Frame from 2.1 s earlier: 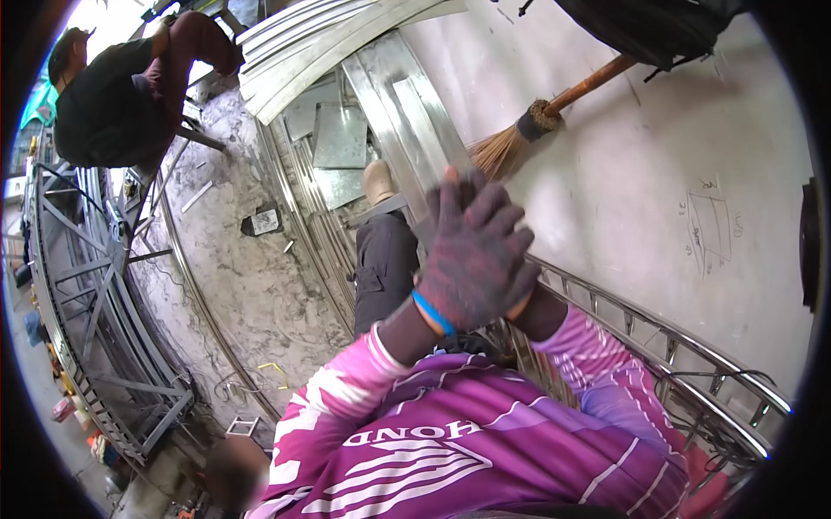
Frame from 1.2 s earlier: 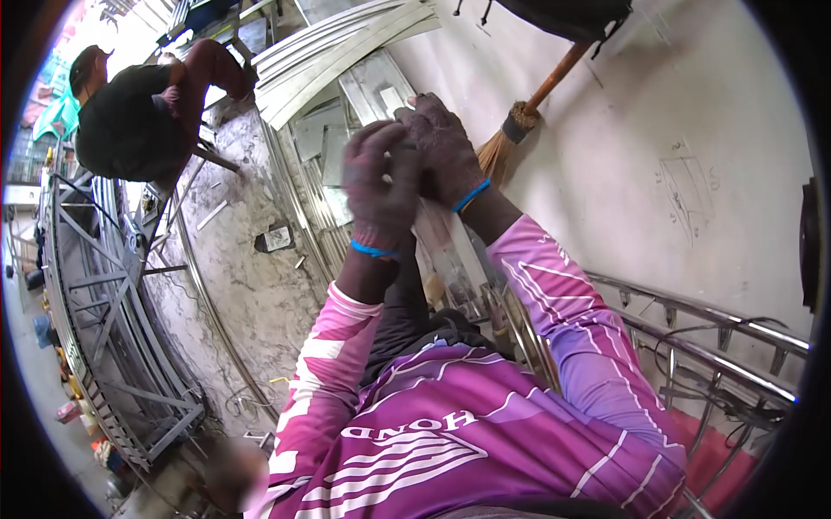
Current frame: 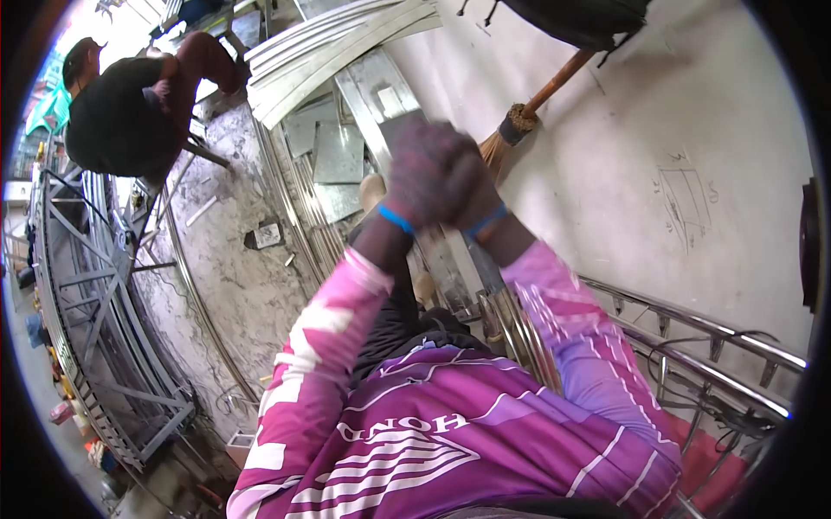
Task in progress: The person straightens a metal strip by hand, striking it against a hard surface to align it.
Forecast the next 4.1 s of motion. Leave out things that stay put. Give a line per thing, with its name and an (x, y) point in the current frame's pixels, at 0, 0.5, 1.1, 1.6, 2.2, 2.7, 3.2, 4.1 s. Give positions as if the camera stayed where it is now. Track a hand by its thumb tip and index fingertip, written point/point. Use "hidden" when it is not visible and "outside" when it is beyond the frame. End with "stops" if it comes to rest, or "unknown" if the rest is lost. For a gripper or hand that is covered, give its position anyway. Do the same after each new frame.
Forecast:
dark gray rectangular sanding pad: (406, 130) (385, 83) (432, 185) (410, 133) (376, 79) (430, 169) (417, 144) (437, 190)
left hand: (483, 164)/(477, 152) (445, 97)/(441, 90) (503, 234)/(498, 217) (477, 176)/(478, 157) (438, 92)/(437, 86) (499, 214)/(496, 197) (487, 184)/(484, 173) (504, 239)/(498, 219)
right hand: (423, 183)/(410, 156) (395, 139)/(391, 118) (429, 214)/(425, 179) (418, 191)/(412, 155) (390, 140)/(387, 115) (444, 224)/(443, 182) (429, 206)/(422, 165) (466, 236)/(456, 209)

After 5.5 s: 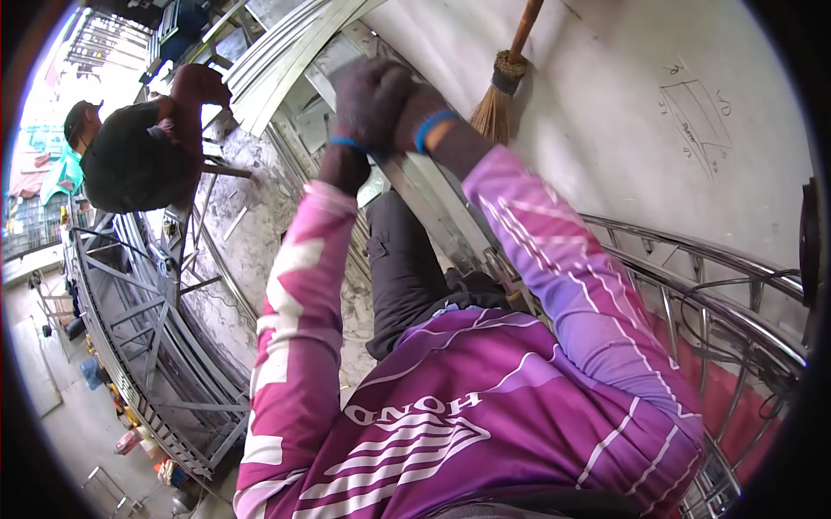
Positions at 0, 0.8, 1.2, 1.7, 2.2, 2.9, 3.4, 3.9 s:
dark gray rectangular sanding pad: (355, 74) (341, 69) (440, 173) (358, 73) (408, 130) (452, 189) (360, 67) (428, 173)
left hand: (413, 85)/(411, 79) (396, 78)/(400, 68) (511, 215)/(504, 194) (413, 83)/(416, 78) (466, 155)/(463, 144) (520, 237)/(514, 216) (415, 86)/(418, 76) (494, 214)/(492, 189)
right hand: (385, 134)/(386, 118) (375, 126)/(375, 109) (462, 235)/(456, 196) (400, 135)/(398, 119) (426, 193)/(411, 165) (470, 256)/(463, 226) (386, 130)/(388, 110) (450, 240)/(437, 205)

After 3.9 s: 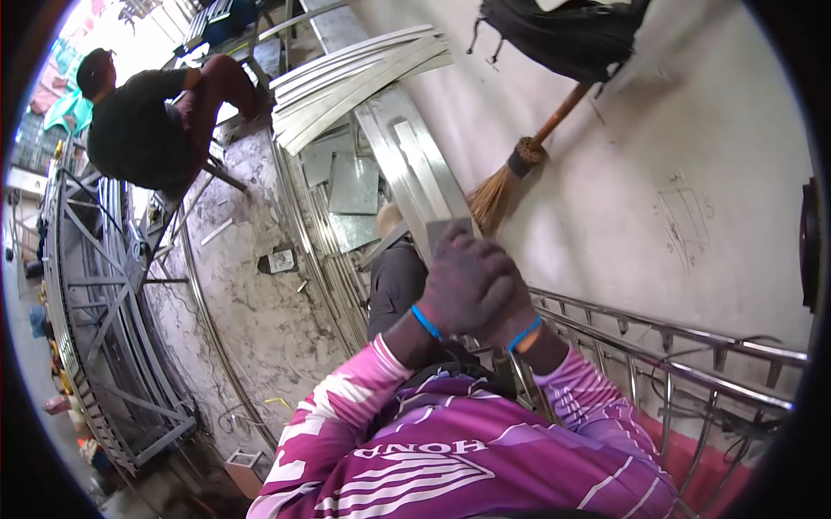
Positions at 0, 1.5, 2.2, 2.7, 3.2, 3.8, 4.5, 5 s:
dark gray rectangular sanding pad: (451, 236) (443, 214) (431, 184) (411, 130) (458, 237) (432, 181) (405, 118) (433, 179)
left hand: (507, 283)/(507, 261) (499, 249)/(498, 231) (489, 217)/(486, 206) (460, 154)/(460, 145) (516, 278)/(512, 257) (487, 213)/(480, 204) (454, 141)/(455, 138) (486, 211)/(480, 202)
right hand: (455, 300)/(449, 266) (454, 277)/(447, 246) (443, 253)/(440, 223) (417, 196)/(422, 177) (466, 297)/(460, 261) (436, 246)/(431, 219) (417, 189)/(422, 170) (436, 246)/(427, 215)

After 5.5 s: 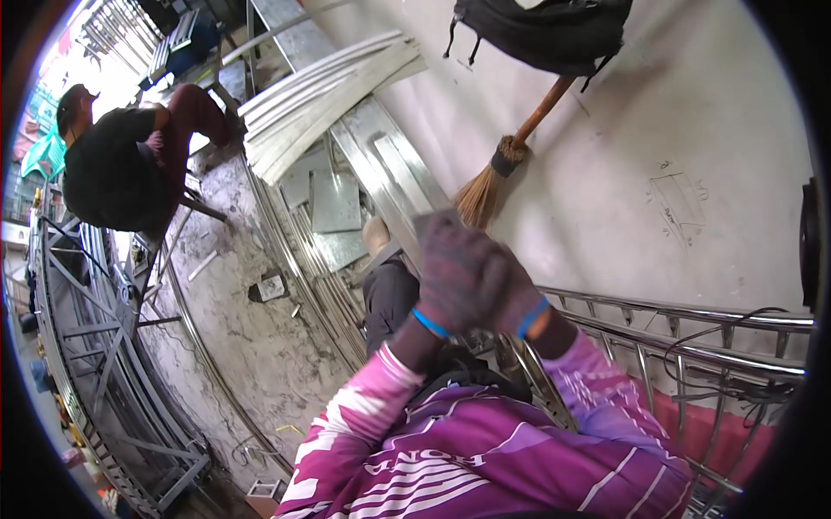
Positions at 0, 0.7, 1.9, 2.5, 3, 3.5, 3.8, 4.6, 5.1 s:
dark gray rectangular sanding pad: (439, 227) (401, 173) (467, 267) (430, 200) (390, 142) (418, 168) (390, 132) (453, 235) (448, 215)
left hand: (500, 261)/(493, 247) (460, 202)/(452, 198) (519, 303)/(514, 291) (487, 228)/(476, 223) (438, 152)/(438, 146) (466, 187)/(461, 184) (434, 137)/(435, 141) (506, 260)/(498, 253) (502, 251)/(492, 247)
right hand: (456, 298)/(444, 267) (421, 246)/(414, 219) (471, 332)/(467, 292) (439, 274)/(428, 244) (403, 215)/(403, 197) (422, 243)/(417, 214) (405, 205)/(401, 185) (456, 312)/(444, 266) (454, 298)/(444, 267)

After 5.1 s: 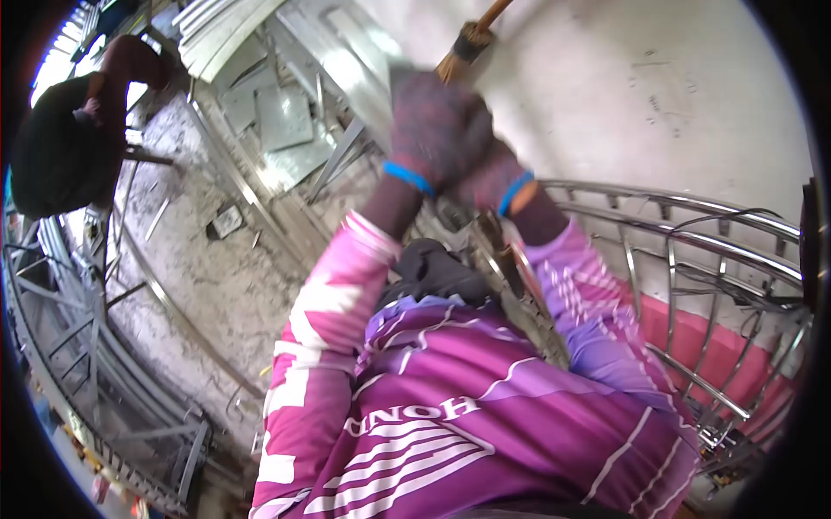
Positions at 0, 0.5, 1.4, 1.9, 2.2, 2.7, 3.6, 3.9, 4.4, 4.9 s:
dark gray rectangular sanding pad: (415, 83) (444, 111) (382, 39) outside (386, 45) (351, 9) (361, 21) (357, 23) outside (365, 32)
left hand: (483, 116)/(469, 113) (500, 154)/(494, 148) (436, 57)/(433, 53) outside (440, 63)/(436, 60) (405, 12)/(402, 17) (413, 29)/(408, 34) (413, 33)/(409, 37) outside/(386, 3) (423, 44)/(420, 42)
right hand: (428, 178)/(414, 146) (435, 206)/(436, 162) (385, 115)/(375, 88) (355, 72)/(361, 57) (385, 134)/(374, 86) (362, 90)/(358, 61) (357, 100)/(352, 71) (355, 105)/(350, 79) (350, 70)/(352, 58) (366, 102)/(364, 68)

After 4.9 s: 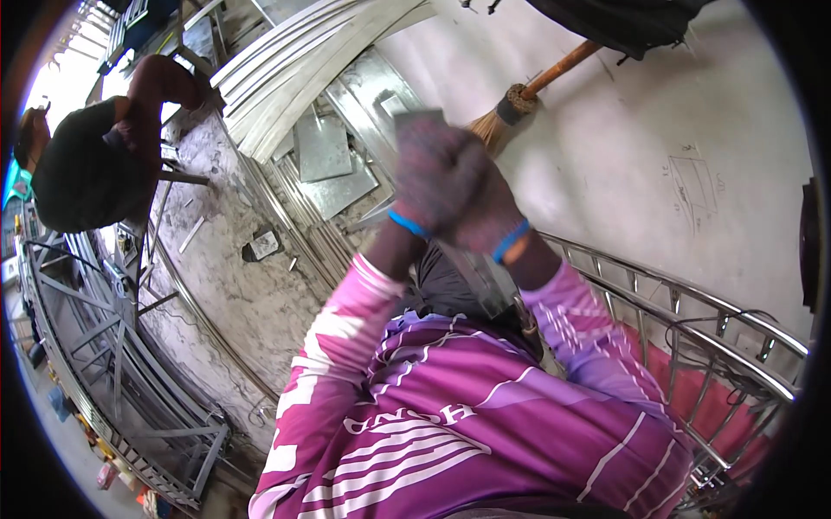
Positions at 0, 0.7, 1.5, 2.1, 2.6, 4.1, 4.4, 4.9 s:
dark gray rectangular sanding pad: (421, 127) (423, 131) (422, 121) (422, 114) (443, 146) (417, 112) (478, 202) (425, 128)
left hand: (478, 154)/(474, 144) (479, 155)/(475, 152) (445, 85)/(450, 88) (475, 138)/(466, 131) (499, 184)/(493, 172) (476, 130)/(475, 129) (530, 259)/(527, 248) (488, 154)/(482, 148)
right hand: (420, 201)/(418, 161) (423, 215)/(415, 170) (407, 161)/(412, 138) (408, 187)/(407, 152) (430, 236)/(427, 188) (424, 194)/(419, 168) (468, 288)/(458, 249) (428, 216)/(417, 177)

